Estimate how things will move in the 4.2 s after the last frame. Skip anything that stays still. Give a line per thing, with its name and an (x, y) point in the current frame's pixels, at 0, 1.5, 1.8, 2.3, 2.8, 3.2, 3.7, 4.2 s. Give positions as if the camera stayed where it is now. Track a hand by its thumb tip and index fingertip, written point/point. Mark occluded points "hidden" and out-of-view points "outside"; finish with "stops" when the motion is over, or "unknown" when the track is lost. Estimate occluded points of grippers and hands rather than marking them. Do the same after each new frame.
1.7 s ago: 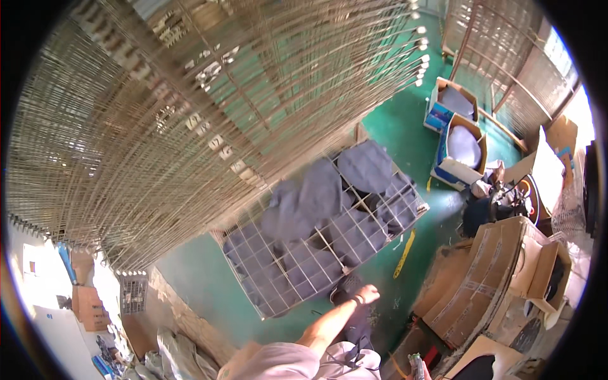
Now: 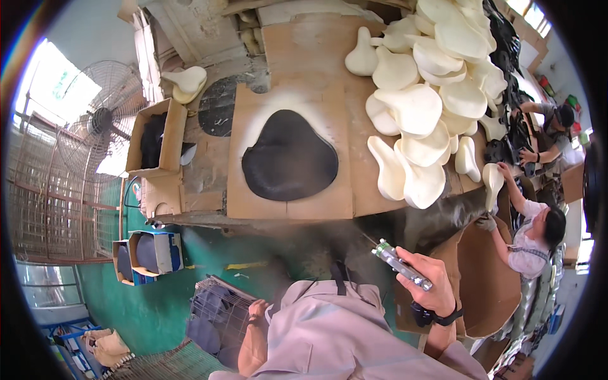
metal spray gun: (401, 265) (394, 247) (401, 263) (411, 259) (396, 279) (409, 279) (388, 251) (341, 263)
dark fabric saddle cover: (289, 159) (289, 159) (289, 159) (289, 159) (289, 159) (295, 159) (239, 121) (199, 272)
left hand: (266, 304)/(266, 300) (257, 282)/(259, 279) (261, 283)/(260, 280) (253, 267)/(254, 265) (257, 192)/(251, 187) (261, 180)/(256, 178) (235, 123)/(233, 117) (206, 286)/(197, 267)
right hand: (403, 277)/(402, 248) (390, 263)/(394, 230) (400, 276)/(402, 244) (406, 271)/(413, 243) (391, 294)/(396, 265) (405, 289)/(414, 263) (390, 260)/(390, 236) (348, 270)/(330, 258)

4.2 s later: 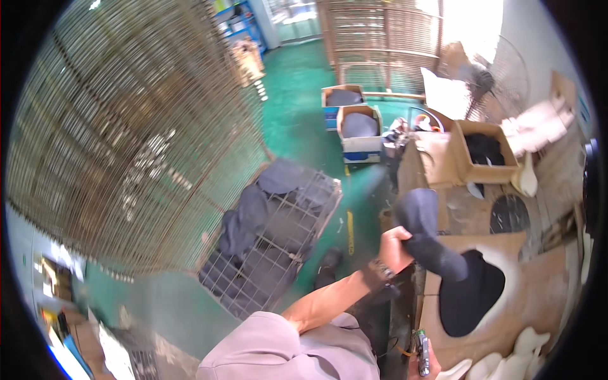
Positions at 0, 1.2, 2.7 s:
metal spray gun: (422, 352) (268, 252) (304, 269)
dark fabric saddle cover: (426, 233) (215, 282) (208, 264)
left hand: (405, 234)/(422, 226) (219, 293)/(221, 291) (289, 277)/(289, 276)
right hand: (416, 358)/(425, 343) (264, 259)/(269, 250) (300, 277)/(306, 260)

